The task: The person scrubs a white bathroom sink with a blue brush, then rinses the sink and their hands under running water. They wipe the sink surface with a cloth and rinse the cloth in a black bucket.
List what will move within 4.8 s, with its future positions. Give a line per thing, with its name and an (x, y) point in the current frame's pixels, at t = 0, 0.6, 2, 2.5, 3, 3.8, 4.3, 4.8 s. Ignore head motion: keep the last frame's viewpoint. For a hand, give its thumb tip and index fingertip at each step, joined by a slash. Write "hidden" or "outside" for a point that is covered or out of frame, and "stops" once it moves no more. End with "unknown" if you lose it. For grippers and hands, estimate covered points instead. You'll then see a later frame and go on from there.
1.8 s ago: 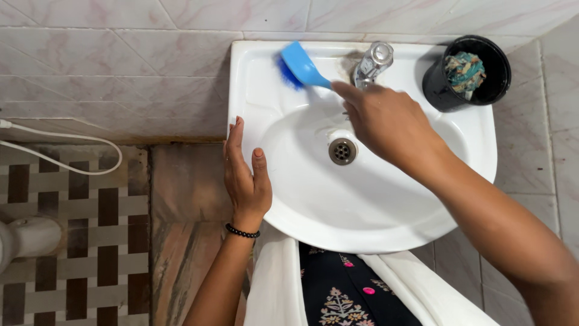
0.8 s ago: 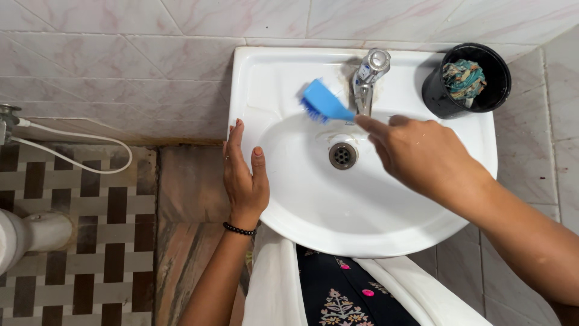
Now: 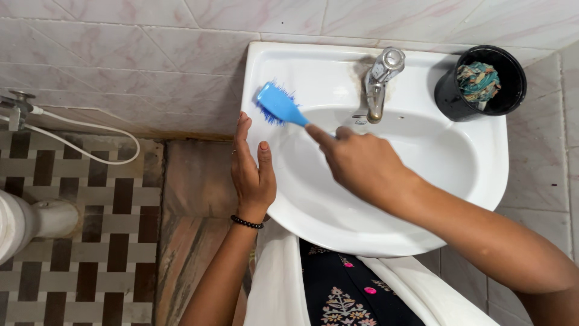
blue scrub brush: (304, 122) (299, 154) (331, 188) (350, 146) (351, 142) (338, 186) (334, 185) (340, 178)
left hand: (264, 144)/(247, 119) (238, 155)/(225, 121) (245, 152)/(230, 117) (248, 154)/(233, 118) (247, 150)/(235, 119) stops
right hand: (332, 152)/(311, 123) (331, 177)/(310, 147) (355, 201)/(335, 184) (380, 167)/(349, 151) (382, 160)/(354, 148) (348, 195)/(330, 176) (350, 193)/(332, 177) (351, 192)/(334, 174)

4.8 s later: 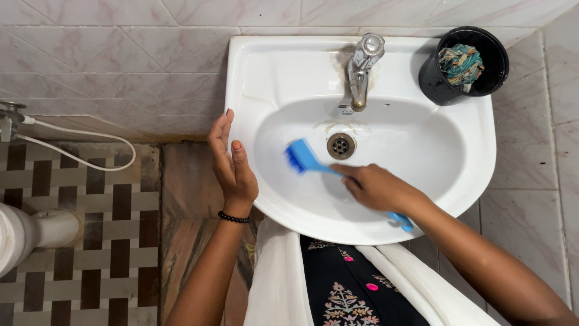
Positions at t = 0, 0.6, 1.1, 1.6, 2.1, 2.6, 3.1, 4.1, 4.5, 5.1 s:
blue scrub brush: (331, 170) (342, 170) (344, 193) (325, 189) (364, 210) (407, 194) (346, 174) (325, 136) (335, 131) (381, 122)
left hand: (236, 143)/(224, 115) (236, 142)/(225, 116) (241, 141)/(228, 117) (226, 148)/(223, 116) (217, 149)/(218, 117) (222, 148)/(222, 116) (228, 148)/(225, 116) (249, 139)/(236, 112) (274, 143)/(252, 111) (285, 144)/(255, 111)
right hand: (343, 184)/(326, 167) (352, 186)/(334, 170) (360, 200)/(337, 186) (342, 200)/(316, 183) (398, 220)/(362, 202) (433, 206)/(402, 191) (358, 180)/(340, 167) (352, 158)/(325, 138) (363, 151)/(332, 133) (413, 147)/(381, 124)

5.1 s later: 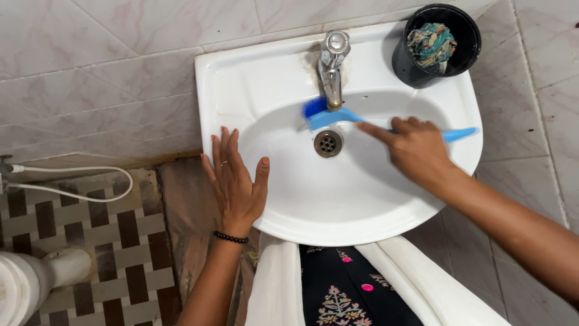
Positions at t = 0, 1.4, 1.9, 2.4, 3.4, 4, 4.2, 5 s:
blue scrub brush: (362, 120) (359, 156) (333, 182) (326, 197) (396, 190) (406, 206) (467, 180) (483, 160)
right hand: (398, 141)/(362, 123) (386, 174)/(361, 153) (358, 194)/(336, 183) (347, 205)/(321, 195) (429, 188)/(394, 186) (445, 214)/(406, 201) (500, 201)/(459, 180) (515, 186)/(489, 168)

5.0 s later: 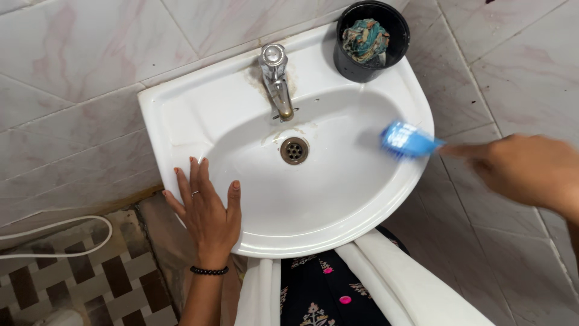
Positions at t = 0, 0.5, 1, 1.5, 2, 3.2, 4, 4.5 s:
blue scrub brush: (439, 145) (362, 176) (340, 136) (318, 142) (300, 176) (310, 192) (347, 122) (350, 119)
right hand: (470, 165)/(446, 151) (391, 184)/(364, 178) (356, 146)/(333, 132) (345, 156)/(319, 146) (327, 178)/(303, 174) (335, 190)/(310, 187) (373, 135)/(342, 125) (378, 138)/(348, 123)

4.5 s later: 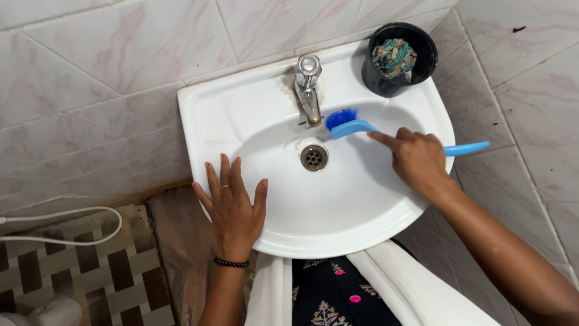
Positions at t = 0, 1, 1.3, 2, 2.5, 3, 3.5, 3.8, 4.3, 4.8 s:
blue scrub brush: (375, 129) (417, 138) (394, 147) (328, 162) (325, 164) (325, 202) (326, 198) (305, 192) (319, 194) (293, 212)
right hand: (402, 150)/(373, 134) (446, 156)/(416, 135) (416, 173)/(388, 150) (345, 172)/(322, 160) (346, 175)/(323, 164) (340, 207)/(314, 202) (345, 196)/(323, 199) (325, 200)/(304, 196) (337, 199)/(312, 198) (315, 218)/(286, 216)

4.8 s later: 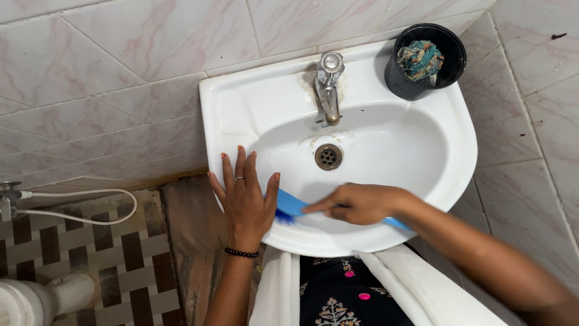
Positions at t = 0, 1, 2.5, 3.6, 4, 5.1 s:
blue scrub brush: (308, 208) (371, 208) (405, 189) (387, 187) (303, 181) (325, 194)
left hand: (277, 176)/(251, 154) (295, 188)/(271, 161) (415, 199)/(417, 185) (410, 185)/(411, 161) (322, 208)/(325, 201) (341, 205)/(339, 197)
right hand: (329, 216)/(300, 212) (382, 214)/(355, 210) (448, 147)/(437, 141) (443, 148)/(433, 142) (439, 149)/(430, 143) (433, 148)/(425, 142)

